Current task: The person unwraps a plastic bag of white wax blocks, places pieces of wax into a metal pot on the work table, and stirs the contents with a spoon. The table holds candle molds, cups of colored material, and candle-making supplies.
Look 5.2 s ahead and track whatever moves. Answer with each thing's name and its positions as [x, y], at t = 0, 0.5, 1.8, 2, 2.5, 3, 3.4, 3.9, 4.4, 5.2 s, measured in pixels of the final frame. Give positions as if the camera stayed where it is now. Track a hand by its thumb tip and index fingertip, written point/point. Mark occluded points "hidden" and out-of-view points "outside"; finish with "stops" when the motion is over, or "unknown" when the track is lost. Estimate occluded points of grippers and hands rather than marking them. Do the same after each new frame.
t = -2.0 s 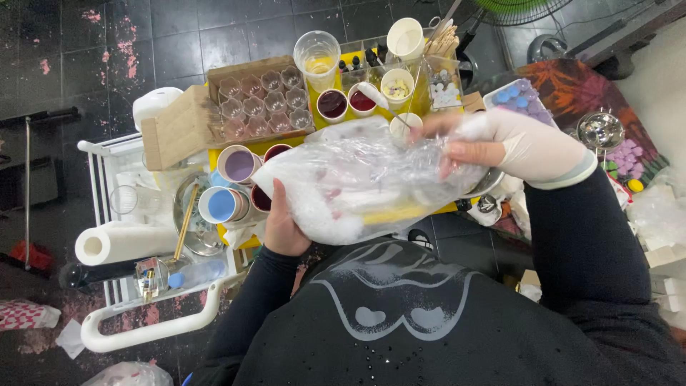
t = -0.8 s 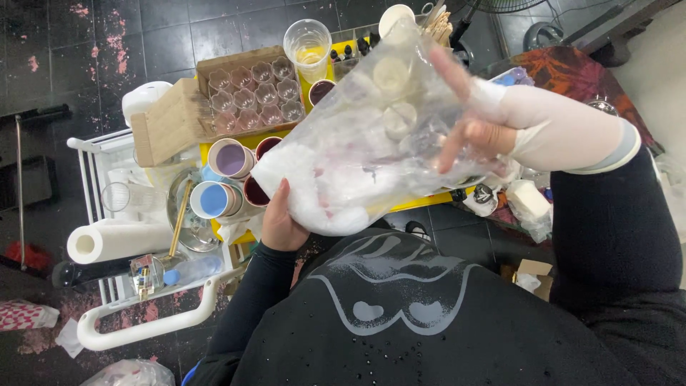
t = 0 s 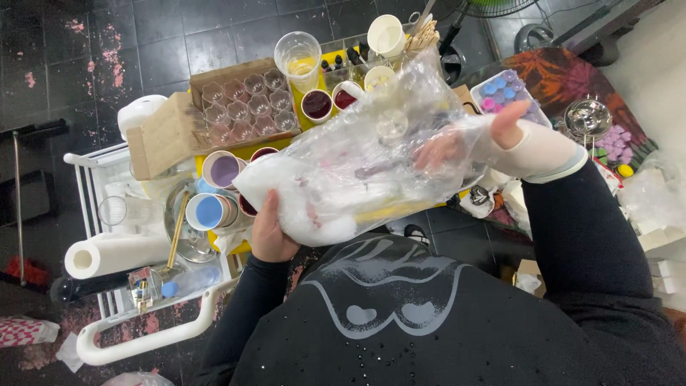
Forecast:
clear plastic bag of white wax: [359, 166] [358, 180] [377, 181] [372, 182] [366, 173] [385, 167] [392, 180] [400, 171] [411, 168] [449, 171]
left hand: [271, 193]/[292, 178] [286, 192]/[299, 180] [274, 231]/[297, 178] [267, 232]/[282, 180] [276, 227]/[288, 189] [247, 222]/[273, 165] [284, 203]/[295, 179] [283, 193]/[275, 181] [272, 196]/[284, 187] [382, 213]/[360, 208]
right hand: [514, 117]/[435, 171] [435, 145]/[414, 123] [489, 130]/[479, 104] [479, 124]/[468, 100] [469, 118]/[457, 78] [486, 126]/[486, 79] [472, 159]/[449, 124] [502, 135]/[500, 84] [514, 129]/[515, 71] [511, 143]/[500, 102]

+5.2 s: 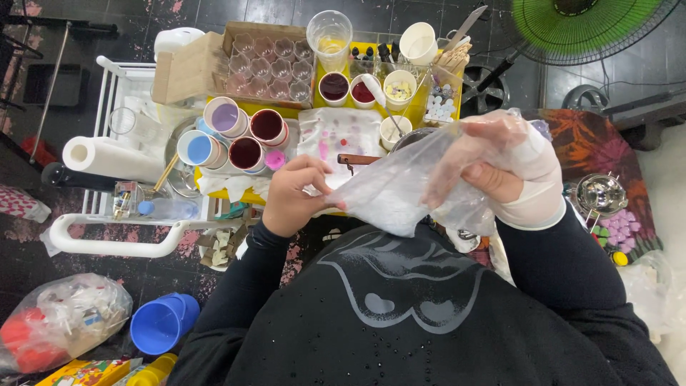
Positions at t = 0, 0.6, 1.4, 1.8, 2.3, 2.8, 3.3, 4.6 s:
clear plastic bag of white wax: [413, 182] [404, 181] [390, 169] [348, 168] [340, 151] [329, 141] [336, 139] [367, 147]
left hand: [345, 203]/[326, 191] [330, 179]/[330, 165] [285, 204]/[310, 190] [287, 215]/[345, 189] [272, 192]/[306, 173] [264, 171]/[271, 151] [277, 163]/[281, 146] [304, 144]/[310, 140]
right hand: [471, 172]/[469, 127] [463, 175]/[456, 130] [456, 166]/[468, 101] [408, 160]/[416, 81] [469, 140]/[491, 78] [459, 142]/[485, 78] [466, 138]/[502, 79] [476, 143]/[507, 86]

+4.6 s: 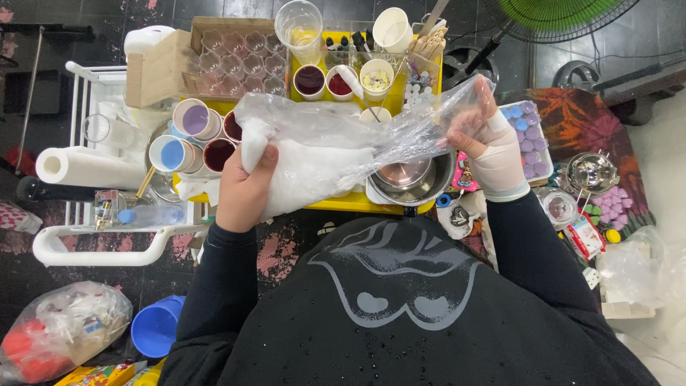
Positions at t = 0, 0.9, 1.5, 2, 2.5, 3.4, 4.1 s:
clear plastic bag of white wax: [338, 148] [343, 144] [348, 140] [343, 139] [341, 136] stops
left hand: [270, 149]/[279, 144] [268, 138]/[281, 134] [274, 121]/[291, 113] [266, 118]/[283, 112] [261, 119]/[279, 110] [258, 118]/[275, 114] [255, 116]/[274, 111]
right hand: [450, 138]/[478, 78] [454, 138]/[486, 74] [454, 136]/[490, 73] stops

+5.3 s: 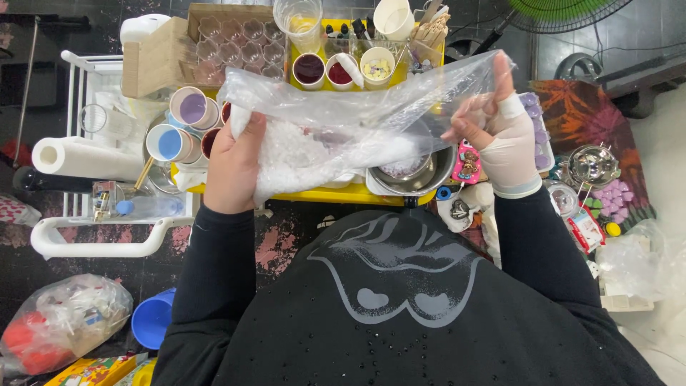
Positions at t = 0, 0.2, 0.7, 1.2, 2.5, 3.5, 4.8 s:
clear plastic bag of white wax: [343, 129] [343, 129] [341, 127] [334, 133] [324, 144] [336, 143] [368, 151]
left hand: [256, 115]/[271, 107] [254, 113]/[270, 106] [250, 115]/[264, 103] [254, 139]/[262, 123] [289, 189]/[288, 173] [299, 152]/[283, 114] [366, 142]/[377, 132]
right hand: [456, 125]/[502, 61] [454, 125]/[498, 59] [455, 121]/[506, 57] [451, 121]/[498, 50] [380, 116]/[354, 47] [388, 130]/[348, 79] [418, 150]/[419, 136]

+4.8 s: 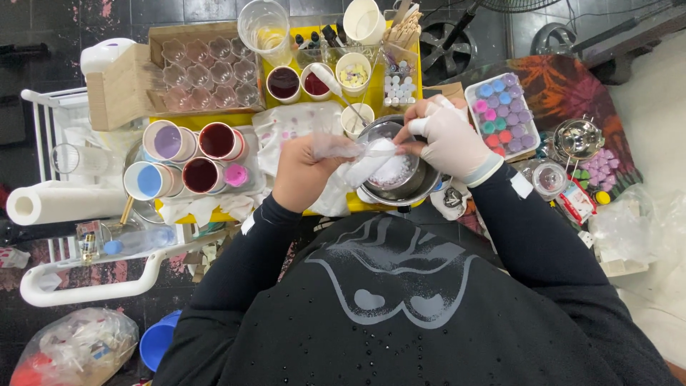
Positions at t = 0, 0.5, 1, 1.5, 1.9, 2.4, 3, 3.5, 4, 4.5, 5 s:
clear plastic bag of white wax: [348, 166] [350, 165] [352, 164] [353, 162] [349, 159] [341, 156] [329, 158] [321, 158] [310, 175] [236, 225] [215, 239]
long spoon with white handle: [342, 95] [342, 95] [342, 95] [342, 95] [342, 95] [342, 95] [342, 95] [342, 95] [342, 95] [324, 92] [328, 98]
left hand: [345, 158]/[354, 147] [345, 159]/[354, 151] [348, 158]/[355, 152] [342, 156]/[350, 148] [341, 154]/[348, 145] [334, 145]/[335, 140] [326, 137]/[325, 139] [322, 141]/[330, 140] [319, 176]/[332, 160] [245, 214]/[248, 217] [236, 226]/[232, 227]
right hand: [399, 158]/[398, 143] [403, 159]/[407, 145] [402, 159]/[389, 125] [401, 150]/[407, 142] [399, 150]/[406, 143] [404, 150]/[409, 147] [396, 147]/[405, 140] [381, 152]/[388, 145] [392, 98]/[392, 91] [323, 98]/[335, 80] [298, 69]/[325, 73]

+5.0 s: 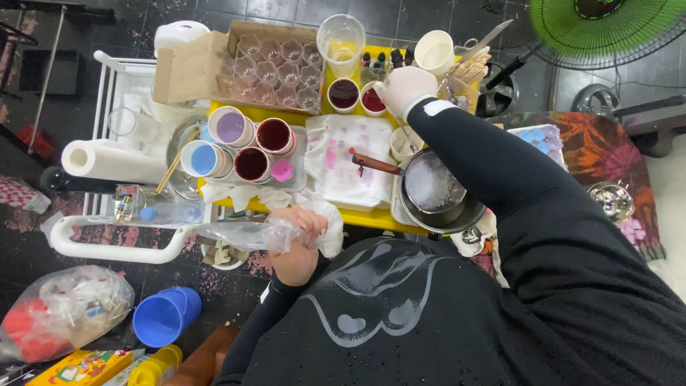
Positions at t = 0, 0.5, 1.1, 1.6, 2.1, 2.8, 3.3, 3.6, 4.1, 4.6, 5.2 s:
clear plastic bag of white wax: [281, 232] [282, 227] [289, 211] [316, 195] [329, 195] [331, 195] [332, 194] [331, 193] [336, 192] stops
long spoon with white handle: [394, 118] [397, 115] [479, 88] [613, 191] [567, 240] [518, 227] [517, 223] [526, 223] [527, 226] [539, 220] [544, 234]
left hand: [302, 224]/[298, 224] [310, 223]/[301, 218] [312, 210]/[310, 207] [329, 185]/[331, 190] [341, 186]/[344, 190] [343, 188]/[348, 192] [347, 187]/[349, 192] stops
right hand: [374, 85]/[397, 94] [375, 88]/[397, 97] [490, 85]/[488, 77] [642, 204]/[651, 200] [569, 260]/[578, 242] [506, 247]/[513, 240] [505, 245]/[512, 234] [511, 249]/[520, 238] [514, 253]/[525, 243] [526, 234]/[541, 228] [537, 256]/[554, 249]

